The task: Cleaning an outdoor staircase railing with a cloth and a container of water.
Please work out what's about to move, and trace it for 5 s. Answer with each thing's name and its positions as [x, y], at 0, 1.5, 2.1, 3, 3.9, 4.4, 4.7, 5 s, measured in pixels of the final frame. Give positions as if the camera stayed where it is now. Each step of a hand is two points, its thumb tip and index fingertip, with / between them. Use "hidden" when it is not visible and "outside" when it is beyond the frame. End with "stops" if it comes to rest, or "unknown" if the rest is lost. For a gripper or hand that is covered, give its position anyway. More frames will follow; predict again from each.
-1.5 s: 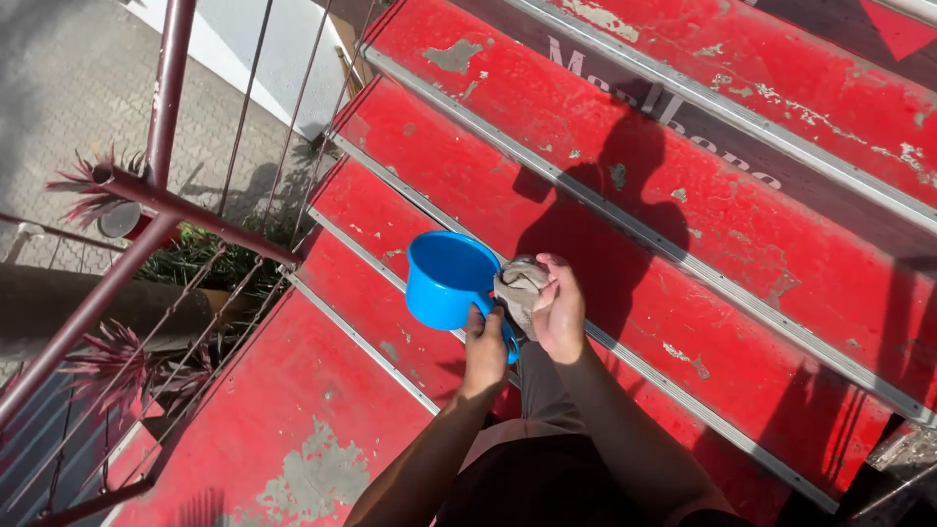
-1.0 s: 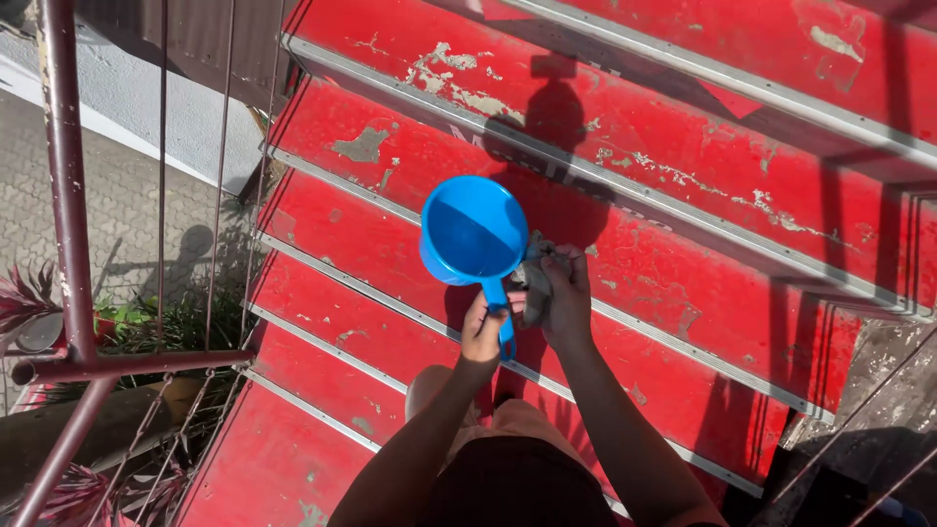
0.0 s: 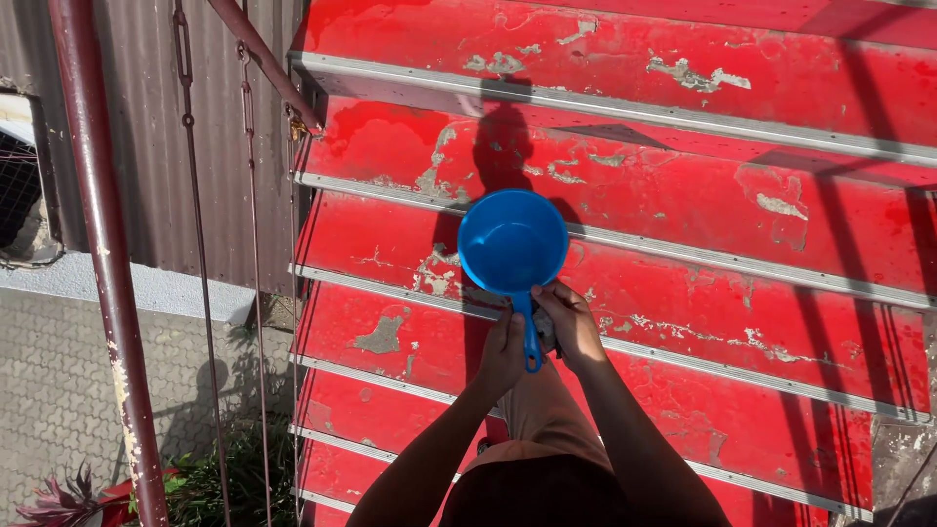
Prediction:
blue plastic water dipper: [512, 243] outside outside outside outside outside outside outside
left hand: [514, 315]/[536, 330] outside outside outside outside outside outside outside
right hand: [537, 286]/[535, 298] outside outside outside outside outside outside outside

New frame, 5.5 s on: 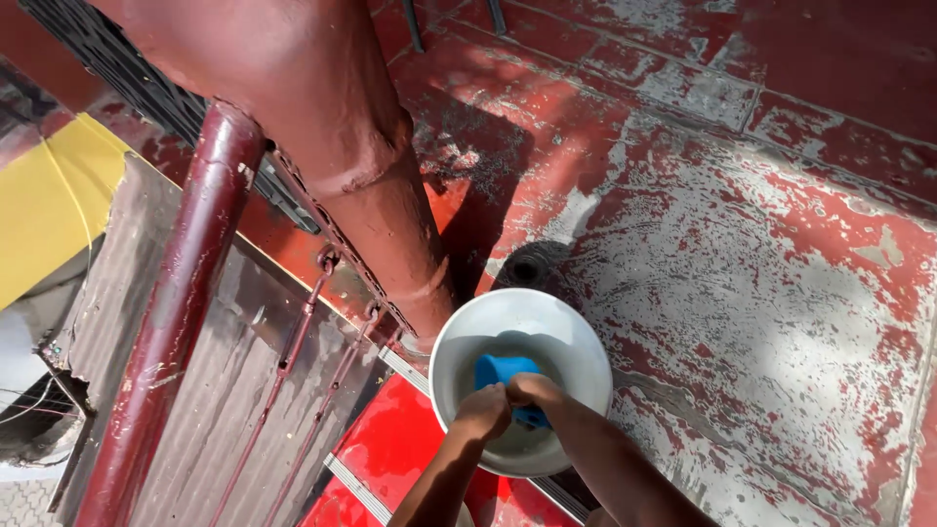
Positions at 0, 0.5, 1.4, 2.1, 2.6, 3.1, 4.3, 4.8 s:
blue plastic water dipper: [507, 376] [517, 362] [226, 369] outside outside hidden hidden hidden
left hand: [505, 399]/[500, 400] [483, 424]/[478, 412] [328, 508]/outside outside unknown
right hand: [513, 404]/[521, 402] [519, 424]/[525, 425] outside outside unknown

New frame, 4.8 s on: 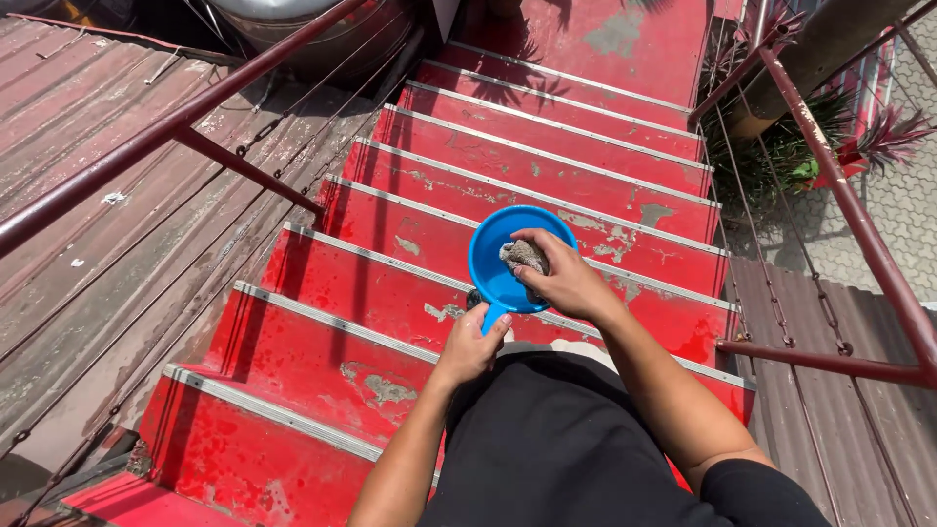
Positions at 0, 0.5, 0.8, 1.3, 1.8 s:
blue plastic water dipper: [521, 261] [424, 137] [414, 90] [423, 22] outside
gray cleaning cloth: [524, 259] [423, 128] [412, 84] [423, 20] outside
left hand: [508, 317]/[497, 334] [421, 185]/[416, 205] [416, 131]/[414, 149] [420, 55]/[416, 70] [410, 22]/[405, 33]
right hand: [521, 276]/[512, 241] [422, 143]/[413, 115] [414, 96]/[404, 75] [423, 32]/[418, 13] outside

